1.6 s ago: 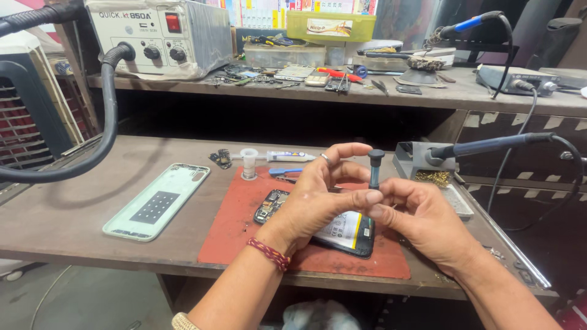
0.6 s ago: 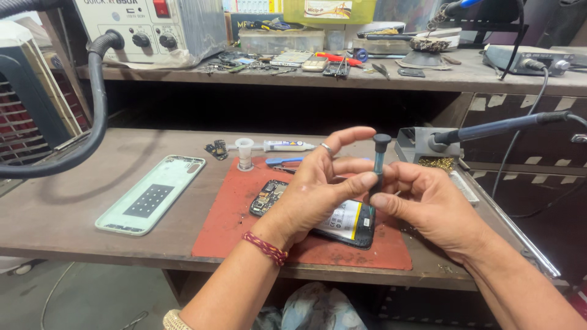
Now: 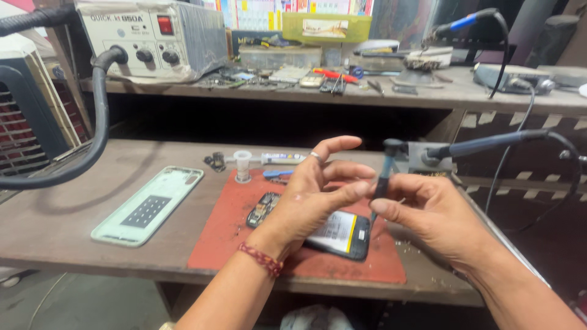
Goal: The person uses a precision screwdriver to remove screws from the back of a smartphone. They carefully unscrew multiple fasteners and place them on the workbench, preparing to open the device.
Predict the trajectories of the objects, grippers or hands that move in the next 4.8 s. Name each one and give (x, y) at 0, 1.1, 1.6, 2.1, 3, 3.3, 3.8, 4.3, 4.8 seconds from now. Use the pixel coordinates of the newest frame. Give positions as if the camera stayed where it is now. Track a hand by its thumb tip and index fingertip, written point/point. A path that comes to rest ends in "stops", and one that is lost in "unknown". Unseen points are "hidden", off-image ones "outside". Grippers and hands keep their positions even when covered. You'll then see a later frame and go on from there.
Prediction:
teal and black precision screwdriver: (382, 182) (392, 170) (402, 178) (398, 180) (417, 160) (410, 156) (373, 140) (376, 138) (358, 134)
opened black smartphone with exposed battery: (312, 226) (317, 228) (310, 232) (316, 227) (315, 208) (320, 231) stops
black tweezers: (280, 182) (280, 182) (280, 182) (280, 182) (280, 182) (280, 182) (326, 189) (333, 162) (332, 179)
left hand: (366, 190)/(357, 145) (326, 218)/(342, 208) (305, 255)/(342, 213) (312, 256)/(347, 212) (317, 226)/(337, 172) (319, 253)/(341, 198) (299, 183)/(306, 175) (315, 172)/(316, 166) (305, 164)/(312, 158)
right hand: (377, 208)/(368, 195) (385, 188)/(381, 184) (394, 195)/(389, 189) (394, 201)/(385, 190) (407, 178)/(403, 168) (401, 175)/(398, 164) (365, 159)/(362, 149) (369, 155)/(367, 147) (350, 152)/(348, 144)

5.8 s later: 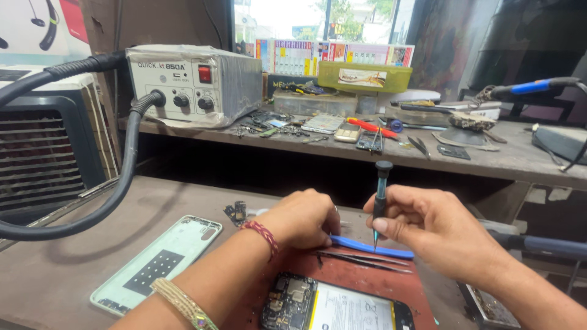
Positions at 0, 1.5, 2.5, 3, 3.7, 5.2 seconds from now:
teal and black precision screwdriver: (380, 205) (409, 201) (361, 110) (350, 97) (330, 106) (378, 201)
left hand: (323, 243)/(334, 234) (340, 221)/(342, 219) (304, 119)/(314, 116) (289, 115)/(296, 112) (284, 136)/(286, 131) (340, 242)/(342, 235)
right hand: (374, 225)/(367, 212) (411, 217)/(399, 188) (356, 114)/(360, 108) (344, 99)/(345, 99) (325, 108)/(330, 108) (372, 205)/(377, 203)

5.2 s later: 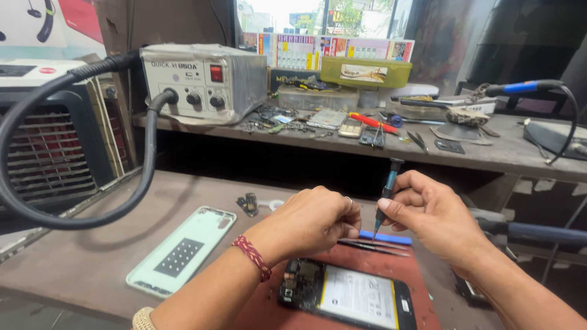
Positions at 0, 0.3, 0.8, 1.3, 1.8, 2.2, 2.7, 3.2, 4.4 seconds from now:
teal and black precision screwdriver: (386, 197) (406, 227) (407, 226) (398, 227) (398, 229) (397, 229) (397, 231) (396, 231) (405, 233)
left hand: (352, 235)/(353, 229) (363, 269)/(366, 267) (367, 270)/(366, 265) (361, 269)/(367, 264) (364, 269)/(365, 262) (365, 268)/(363, 261) (361, 268)/(362, 263) (364, 267)/(361, 263) (368, 272)/(373, 269)
right hand: (381, 201)/(385, 199) (400, 230)/(403, 225) (402, 230)/(405, 228) (395, 230)/(396, 228) (393, 231)/(394, 229) (394, 232)/(393, 229) (392, 232)/(394, 227) (390, 236)/(396, 229) (399, 238)/(402, 233)

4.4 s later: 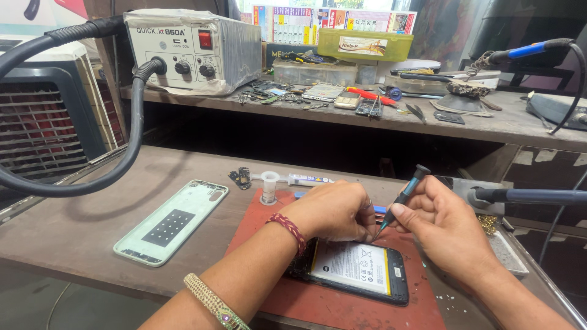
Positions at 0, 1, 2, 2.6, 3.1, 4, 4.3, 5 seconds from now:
teal and black precision screwdriver: (401, 200) (400, 200) (401, 200) (400, 201) (397, 200) (417, 204) (418, 228) (421, 243)
left hand: (363, 240)/(368, 237) (358, 237)/(364, 232) (359, 231)/(364, 228) (359, 231)/(360, 229) (355, 232)/(358, 229) (388, 261)/(386, 255) (390, 289)/(390, 282) (393, 304)/(395, 298)
right hand: (395, 205)/(398, 201) (394, 208)/(398, 199) (393, 205)/(398, 199) (394, 209)/(397, 195) (389, 207)/(395, 197) (413, 216)/(413, 200) (410, 238)/(416, 223) (417, 254)/(420, 237)

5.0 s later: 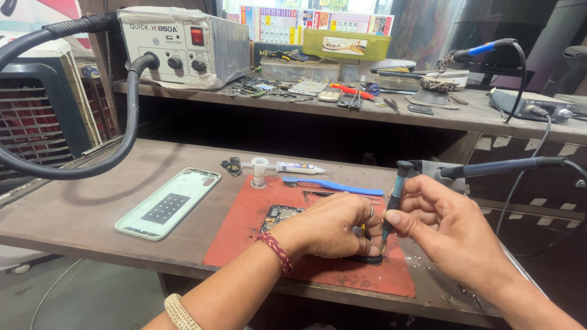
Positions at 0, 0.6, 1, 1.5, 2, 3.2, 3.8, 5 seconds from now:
left hand: (371, 255)/(372, 250) (370, 257)/(373, 253) (379, 214)/(382, 209) (414, 196)/(402, 184) (408, 195)/(404, 185) (406, 209)/(404, 195) (413, 215)/(407, 196) (411, 214)/(403, 206)
right hand: (389, 211)/(393, 200) (389, 214)/(390, 203) (389, 214)/(395, 203) (385, 219)/(397, 210) (385, 222)/(376, 212) (389, 222)/(381, 212) (389, 222)/(378, 216) (392, 226)/(381, 217)

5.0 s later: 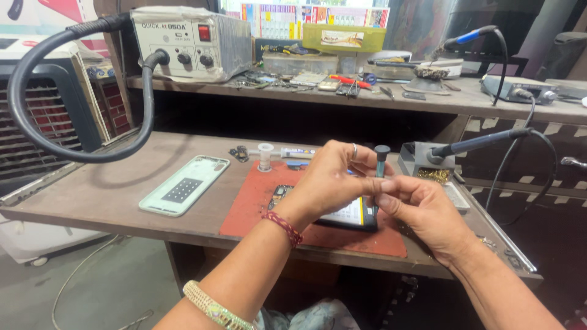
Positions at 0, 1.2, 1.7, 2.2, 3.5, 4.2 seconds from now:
left hand: (395, 184)/(388, 178) (396, 181)/(387, 150) (395, 182)/(403, 156) (388, 182)/(396, 153) (381, 180)/(387, 147) (377, 168)/(390, 144)
right hand: (381, 198)/(371, 192) (381, 196)/(372, 190) (383, 196)/(374, 187) (383, 198)/(372, 186) (382, 194)/(370, 187) (387, 188)/(379, 183)

